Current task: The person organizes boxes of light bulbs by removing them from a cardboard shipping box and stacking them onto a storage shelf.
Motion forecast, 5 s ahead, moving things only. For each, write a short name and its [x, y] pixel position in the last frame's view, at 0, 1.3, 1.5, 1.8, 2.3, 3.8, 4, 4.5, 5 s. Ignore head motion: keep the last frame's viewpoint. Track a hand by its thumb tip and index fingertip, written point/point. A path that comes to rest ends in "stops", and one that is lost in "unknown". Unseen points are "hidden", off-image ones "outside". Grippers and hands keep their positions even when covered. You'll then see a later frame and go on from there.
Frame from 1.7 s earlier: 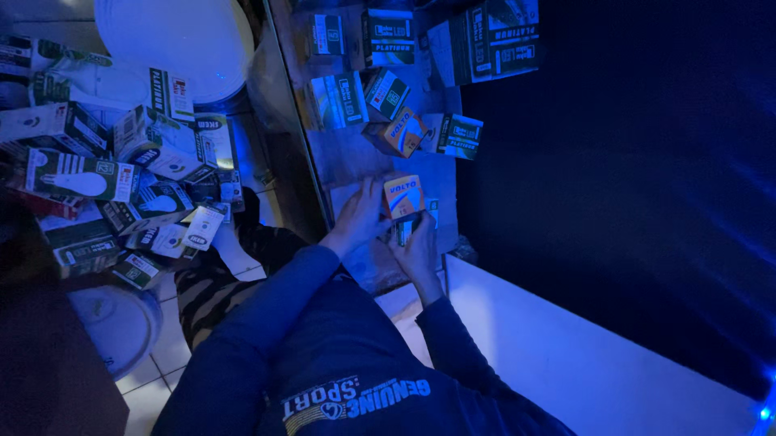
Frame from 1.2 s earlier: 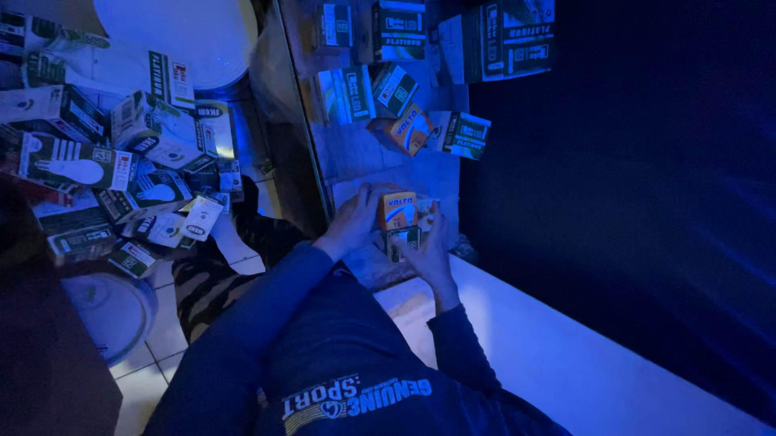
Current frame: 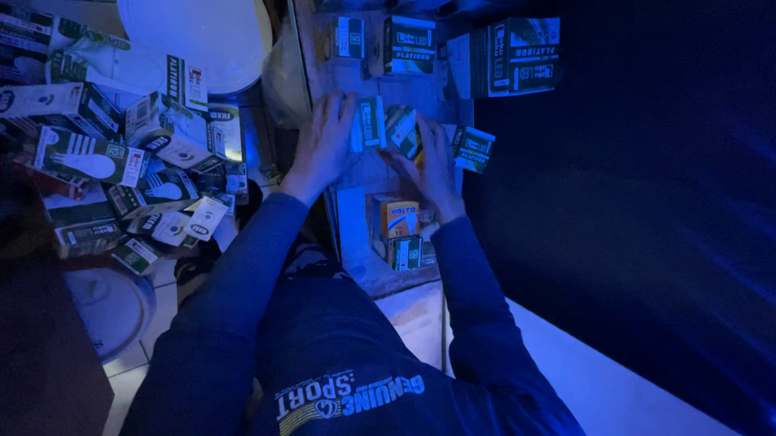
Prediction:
green and white LED bulb box: [365, 124] [398, 217] [397, 222] [401, 224] [383, 223] stops
small green and white bulb box: [403, 128] [426, 214] [425, 214] [430, 215] [421, 221] stops
orange Volto bulb box: [412, 157] hidden hidden [453, 220] [440, 228] stops
small green bulb box: [346, 38] [346, 38] [346, 38] [346, 38] [346, 38] [393, 171] [390, 173] stops
green Platinum bulb box: [406, 46] [406, 46] [406, 46] [406, 46] [406, 46] [418, 173] stops
green and white Platinum bulb box: [468, 148] [468, 148] [468, 148] [468, 148] [468, 148] [468, 148] [468, 148] [458, 142] [463, 172]
left hand: [358, 152]/[352, 94] [388, 242]/[392, 195] [390, 247]/[396, 201] [398, 255]/[400, 197] [396, 180]/[373, 126] [387, 187]/[390, 153] [388, 192]/[386, 158] [391, 186]/[372, 151] [393, 186]/[373, 150]
right hand: [399, 157]/[419, 115] [426, 238]/[437, 202] [425, 238]/[440, 200] [440, 216]/[467, 181] [411, 105]/[448, 50] [407, 191]/[434, 151] [406, 192]/[432, 154] [450, 147]/[487, 123] [453, 180]/[476, 156]

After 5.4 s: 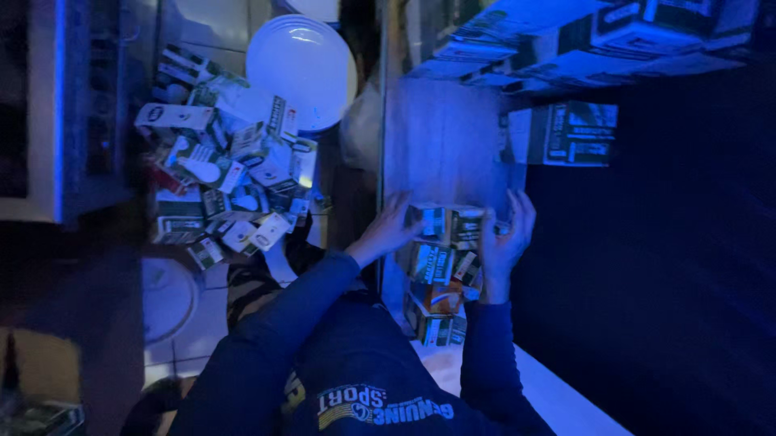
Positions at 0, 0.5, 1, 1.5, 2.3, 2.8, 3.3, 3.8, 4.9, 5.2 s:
green box with bulb picture: [204, 165] [204, 165] [204, 165] [200, 173] [209, 165] [268, 178] [382, 174] [391, 184] [397, 179] [398, 181]
white and green Inkai bulb box: [262, 154] [262, 154] [262, 154] [261, 163] [271, 156] [320, 163] [429, 164] [430, 180] [460, 186] [460, 186]
left hand: [423, 224]/[409, 192] [282, 195]/[263, 174] [174, 183]/[148, 166] [208, 181]/[143, 139] [227, 179]/[160, 131] [287, 199]/[228, 142] [385, 201]/[371, 140] [386, 214]/[384, 156] [375, 225]/[357, 165] [360, 220]/[341, 164]
right hand: [489, 212]/[508, 195] [290, 186]/[292, 164] [263, 162]/[275, 134] [255, 180]/[278, 145] [261, 178]/[285, 146] [310, 180]/[347, 145] [422, 185]/[460, 133] [432, 200]/[440, 148] [391, 197]/[399, 148] [399, 201]/[397, 155]

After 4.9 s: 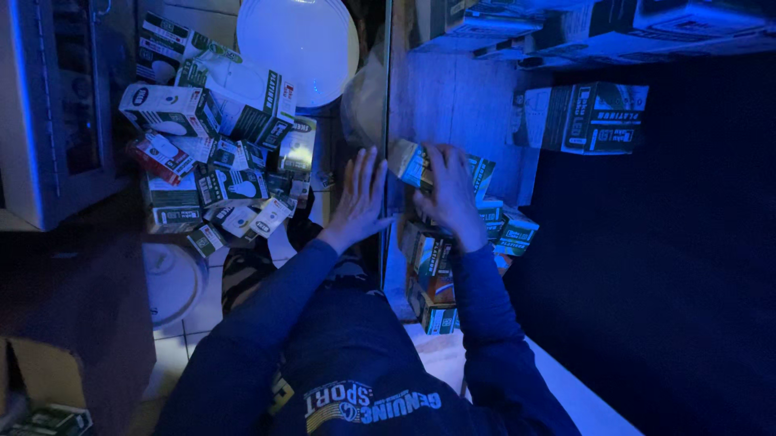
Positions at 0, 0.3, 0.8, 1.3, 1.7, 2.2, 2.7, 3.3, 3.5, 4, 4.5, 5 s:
green box with bulb picture: [415, 165] [414, 166] [411, 171] [434, 174] stops
small red bulb box: [162, 157] [162, 157] [162, 157] [162, 157] [134, 147] [152, 151] [148, 149] [229, 158] [306, 143] [377, 143] [404, 145] [458, 166]
tall white Inkai bulb box: [169, 108] [169, 108] [169, 108] [169, 108] [146, 96] [159, 100] [205, 134] [318, 137] [397, 125] [544, 160] [521, 174] [522, 191]
left hand: [398, 220]/[383, 159] [381, 213]/[365, 157] [360, 220]/[338, 160] [254, 178]/[197, 148] [165, 160]/[96, 140] [174, 160]/[108, 142] [162, 157]/[94, 150] [242, 174]/[199, 141] [311, 167]/[285, 130] [377, 168]/[368, 128] [402, 168]/[394, 127] [449, 187]/[453, 144]
right hand: [418, 193]/[429, 142] [425, 195]/[426, 148] [421, 200]/[421, 148] [260, 182]/[252, 129] [167, 119]/[172, 69] [166, 119]/[171, 74] [200, 161]/[229, 125] [325, 174]/[370, 137] [406, 171]/[457, 131] [557, 191]/[590, 150] [525, 194]/[544, 153] [484, 186]/[509, 150]

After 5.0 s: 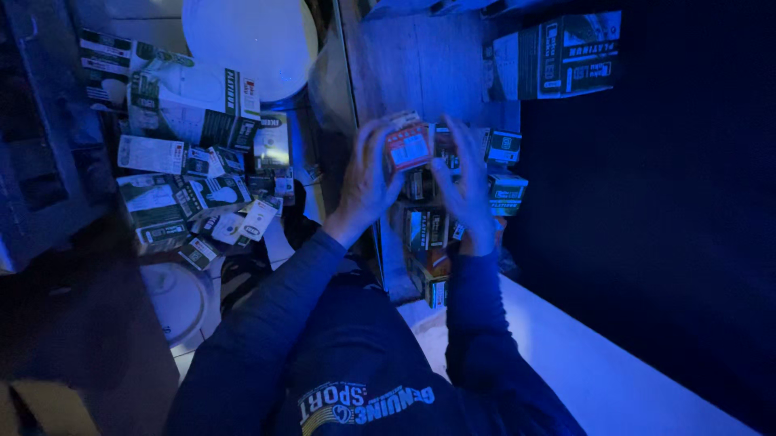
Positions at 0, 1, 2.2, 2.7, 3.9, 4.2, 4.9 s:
small red bulb box: [409, 145] [397, 125] hidden hidden hidden hidden hidden
white and yellow-green Inkai bulb box: [272, 140] [272, 140] [272, 140] [272, 140] [271, 154] [280, 150] [308, 161]
left hand: [400, 169]/[391, 125] [408, 175]/[384, 144] [287, 173]/[263, 160] [245, 197]/[223, 191] [271, 170]/[247, 161] [279, 175]/[264, 165] [302, 184]/[283, 167]
right hand: [435, 161]/[452, 120] [405, 130]/[419, 102] [298, 166]/[299, 136] [247, 181]/[260, 145] [268, 159]/[279, 154] [278, 156]/[283, 151] [326, 191]/[325, 170]

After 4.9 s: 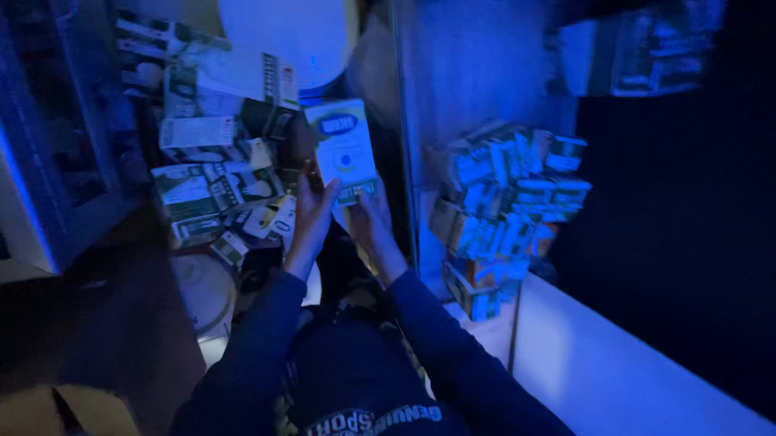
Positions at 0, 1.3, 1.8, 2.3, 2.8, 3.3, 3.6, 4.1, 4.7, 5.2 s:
white and yellow-green Inkai bulb box: [344, 150] [567, 198] [540, 208] stops
large Platinum 50W bulb box: hidden hidden hidden hidden [194, 79] [201, 86] [223, 76] [248, 56] [256, 72] [301, 110]
dark green bulb box: hidden hidden hidden hidden [111, 26] [128, 44] [127, 40] [131, 48] [107, 21] [143, 157]
left hand: [338, 182]/[318, 160] [448, 199]/[428, 153] [417, 191]/[392, 149] [248, 149]/[214, 128] [104, 53]/[97, 13] [114, 41]/[109, 25] [109, 44]/[111, 21] [113, 45]/[109, 21] [81, 31]/outside [170, 176]/[91, 138]
right hand: [365, 194]/[365, 167] [594, 262]/[647, 201] [549, 275]/[630, 211] [250, 157]/[252, 116] [236, 115]/[239, 47] [245, 111]/[225, 47] [261, 110]/[252, 41] [267, 96]/[275, 36] [261, 134]/[301, 79] [321, 209]/[350, 124]

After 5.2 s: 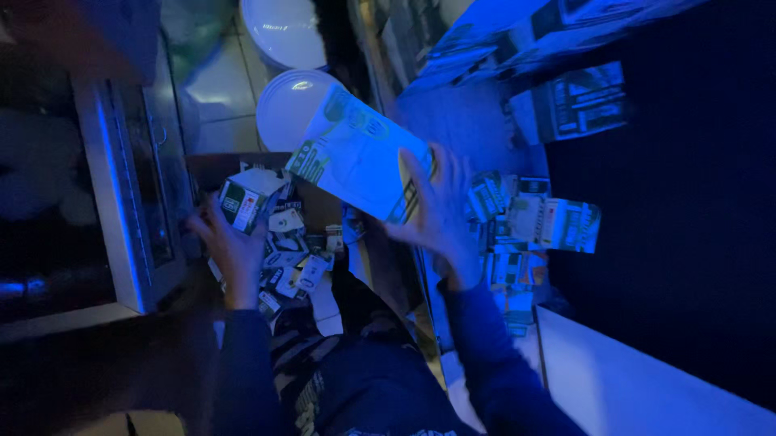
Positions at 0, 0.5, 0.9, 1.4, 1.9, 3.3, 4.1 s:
large Platinum 50W bulb box: [361, 155] [462, 145] [469, 127] [477, 140] [475, 140] [517, 102] [517, 94]
dark green bulb box: [249, 201] [343, 187] [388, 200] [394, 198] [401, 196] [417, 165] [415, 169]
left hand: [262, 217]/[214, 191] [347, 216]/[326, 168] [390, 225]/[380, 176] [391, 224]/[384, 176] [399, 220]/[392, 172] [415, 195]/[408, 142] [412, 198]/[408, 146]
right hand: [384, 223]/[406, 151] [441, 175]/[425, 141] [426, 173]/[420, 156] [421, 175]/[458, 118] [475, 175]/[505, 95] [498, 137]/[555, 88] [500, 113]/[559, 78]

